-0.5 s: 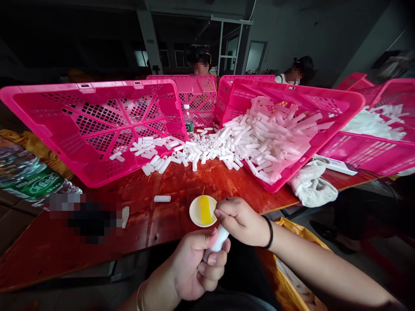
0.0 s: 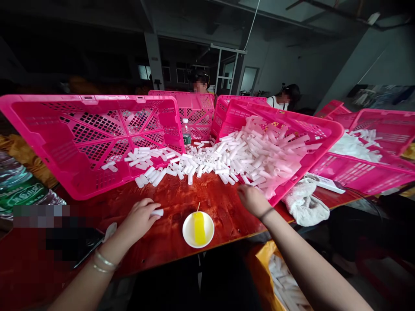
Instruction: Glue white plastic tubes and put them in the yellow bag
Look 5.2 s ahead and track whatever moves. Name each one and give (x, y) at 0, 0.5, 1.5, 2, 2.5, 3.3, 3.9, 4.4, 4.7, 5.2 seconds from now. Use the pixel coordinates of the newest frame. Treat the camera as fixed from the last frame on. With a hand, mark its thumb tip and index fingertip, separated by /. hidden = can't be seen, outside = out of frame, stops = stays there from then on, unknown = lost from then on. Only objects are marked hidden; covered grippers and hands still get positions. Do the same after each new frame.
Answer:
short white plastic cap: (156, 213) (156, 226) (184, 227) (185, 226) (178, 224) (204, 260) hidden hidden hidden hidden
white plastic tube: hidden (215, 213) (204, 222) (204, 223) (206, 221) (213, 243) hidden hidden hidden hidden
short white plastic cap: hidden hidden hidden hidden hidden hidden hidden (163, 198) (184, 226) (186, 229)
white plastic tube: hidden hidden hidden hidden hidden hidden hidden (215, 214) (203, 223) (205, 227)
left hand: (157, 213)/(160, 206) (159, 227)/(160, 223) (196, 256)/(191, 222) (198, 255)/(191, 223) (180, 228)/(184, 222) (211, 243)/(217, 256) (153, 187)/(154, 186) (165, 202)/(164, 201) (198, 249)/(190, 218) (199, 254)/(191, 220)
right hand: (240, 193)/(239, 196) (219, 218)/(214, 211) (210, 225)/(204, 223) (211, 226)/(205, 223) (213, 223)/(211, 218) (204, 220)/(213, 238) (235, 187)/(229, 186) (222, 211)/(213, 206) (212, 228)/(203, 222) (212, 231)/(206, 227)

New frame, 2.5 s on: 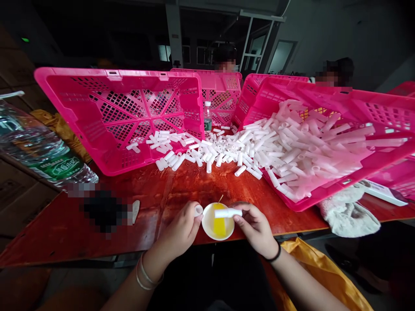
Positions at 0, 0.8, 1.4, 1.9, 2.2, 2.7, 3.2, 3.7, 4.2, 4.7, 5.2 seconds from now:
short white plastic cap: (198, 211) (233, 260) hidden hidden hidden hidden hidden hidden hidden hidden hidden
white plastic tube: (228, 213) (241, 242) hidden hidden hidden hidden hidden hidden hidden hidden hidden
short white plastic cap: hidden hidden hidden (182, 183) (203, 213) (204, 216) (204, 215) (197, 224) (199, 229) (194, 232) (204, 216)
white plastic tube: hidden hidden hidden (237, 206) (224, 213) (225, 218) (227, 218) (230, 213) (227, 218) (227, 222) (225, 217)
left hand: (200, 215)/(203, 210) (239, 241)/(245, 256) (173, 171)/(173, 169) (184, 186)/(182, 185) (217, 238)/(209, 207) (216, 242)/(210, 209) (216, 243)/(210, 210) (209, 235)/(205, 221) (209, 245)/(208, 227) (202, 246)/(208, 223) (214, 242)/(210, 213)
right hand: (236, 217)/(233, 210) (233, 215)/(240, 236) (260, 180)/(253, 179) (245, 205)/(234, 198) (233, 220)/(224, 213) (233, 224)/(227, 218) (234, 223)/(229, 212) (237, 221)/(234, 213) (235, 225)/(231, 217) (237, 229)/(232, 218) (233, 222)/(226, 219)

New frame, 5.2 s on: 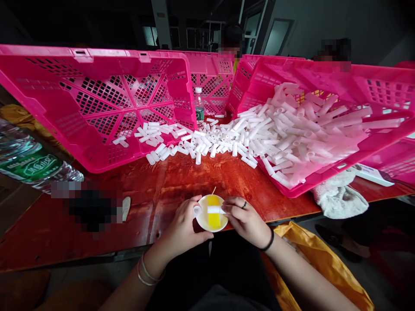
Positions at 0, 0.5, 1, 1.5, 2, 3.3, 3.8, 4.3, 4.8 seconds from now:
short white plastic cap: (197, 210) (191, 210) (204, 217) (234, 254) hidden hidden hidden hidden hidden
white plastic tube: (219, 210) (220, 211) (221, 217) (243, 244) hidden hidden hidden hidden hidden
short white plastic cap: hidden hidden hidden hidden hidden (180, 206) (203, 211) stops
left hand: (209, 234)/(203, 207) (205, 227)/(196, 207) (203, 222)/(207, 212) (245, 247)/(244, 265) (141, 164)/(152, 161) (174, 213)/(183, 205) (212, 239)/(205, 203) stops
right hand: (227, 214)/(219, 211) (230, 216)/(224, 211) (226, 215)/(221, 214) (241, 226)/(241, 245) unknown

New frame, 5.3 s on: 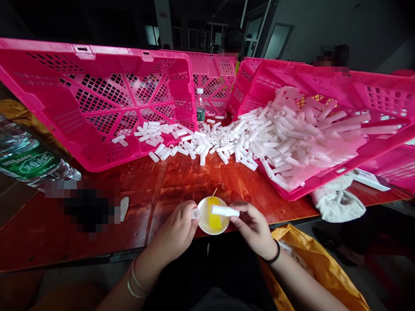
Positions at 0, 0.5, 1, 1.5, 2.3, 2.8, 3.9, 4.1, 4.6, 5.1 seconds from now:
short white plastic cap: (195, 213) (200, 217) (203, 221) (214, 232) (325, 291) hidden hidden hidden hidden hidden
white plastic tube: (225, 212) (224, 215) (227, 221) (230, 228) (330, 283) hidden hidden hidden hidden hidden
short white plastic cap: hidden hidden hidden hidden hidden (153, 161) (199, 212) stops
white plastic tube: hidden hidden hidden hidden hidden (246, 172) (218, 221) stops
left hand: (199, 219)/(200, 211) (203, 222)/(206, 211) (203, 229)/(206, 215) (216, 245)/(220, 231) (170, 201)/(172, 194) (153, 163)/(156, 159) (209, 238)/(206, 208) stops
right hand: (232, 218)/(229, 213) (235, 222)/(226, 214) (243, 236)/(229, 222) (246, 251)/(232, 244) (286, 217)/(283, 213) (252, 173)/(250, 173) (230, 226)/(220, 223) (230, 227)/(223, 217) (231, 227)/(223, 221) (229, 226)/(224, 223)

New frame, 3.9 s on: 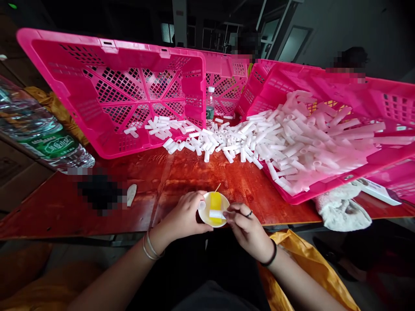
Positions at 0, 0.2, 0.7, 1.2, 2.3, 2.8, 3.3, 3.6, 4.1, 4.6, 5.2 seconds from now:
short white plastic cap: (202, 205) (201, 204) (200, 205) (200, 204) (223, 240) hidden hidden hidden hidden hidden hidden
white plastic tube: (220, 214) (222, 215) (221, 215) (221, 214) (234, 230) hidden hidden hidden hidden hidden hidden
short white plastic cap: hidden hidden hidden hidden hidden hidden (174, 152) (174, 174) (174, 186) (173, 200) (200, 205)
white plastic tube: hidden hidden hidden hidden hidden hidden hidden (245, 194) (218, 198) (220, 204) (222, 211)
left hand: (209, 230)/(208, 201) (210, 230)/(208, 201) (211, 230)/(206, 202) (210, 228)/(206, 201) (234, 232)/(232, 251) (173, 168)/(170, 162) (176, 155)/(173, 154) (171, 176)/(174, 174) (176, 204)/(186, 186) (170, 204)/(175, 197) (208, 233)/(206, 199)
right hand: (231, 220)/(222, 216) (230, 221)/(224, 211) (232, 221)/(224, 215) (230, 220)/(225, 216) (235, 210)/(233, 228) (264, 195)/(261, 182) (224, 164)/(227, 161) (239, 187)/(240, 188) (228, 202)/(219, 199) (226, 208)/(219, 206) (228, 217)/(223, 208)

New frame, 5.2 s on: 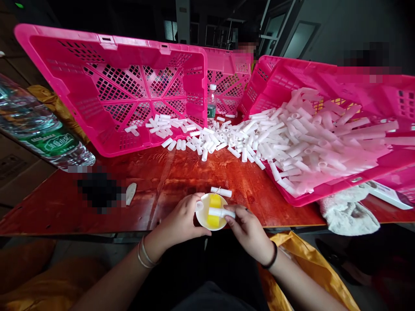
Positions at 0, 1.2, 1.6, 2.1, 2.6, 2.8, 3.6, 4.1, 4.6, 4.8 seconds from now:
short white plastic cap: (199, 206) (202, 213) (210, 219) hidden hidden hidden hidden hidden hidden hidden
white plastic tube: (221, 213) (222, 216) (230, 219) hidden hidden hidden hidden hidden hidden hidden
white plastic tube: (221, 192) (221, 192) (221, 192) (221, 192) (221, 192) (221, 192) (237, 187) (231, 264) (240, 284) (246, 296)
short white plastic cap: hidden hidden hidden hidden hidden hidden (171, 190) (179, 204) (185, 206) (195, 208)
left hand: (207, 235)/(205, 200) (195, 213)/(205, 204) (205, 222)/(211, 211) (215, 248)/(217, 217) (173, 139)/(171, 135) (167, 143)/(172, 140) (165, 194)/(174, 192) (186, 206)/(187, 201) (197, 217)/(192, 202) (206, 237)/(200, 199)
right hand: (228, 219)/(222, 210) (231, 216)/(225, 214) (234, 214)/(235, 226) unknown

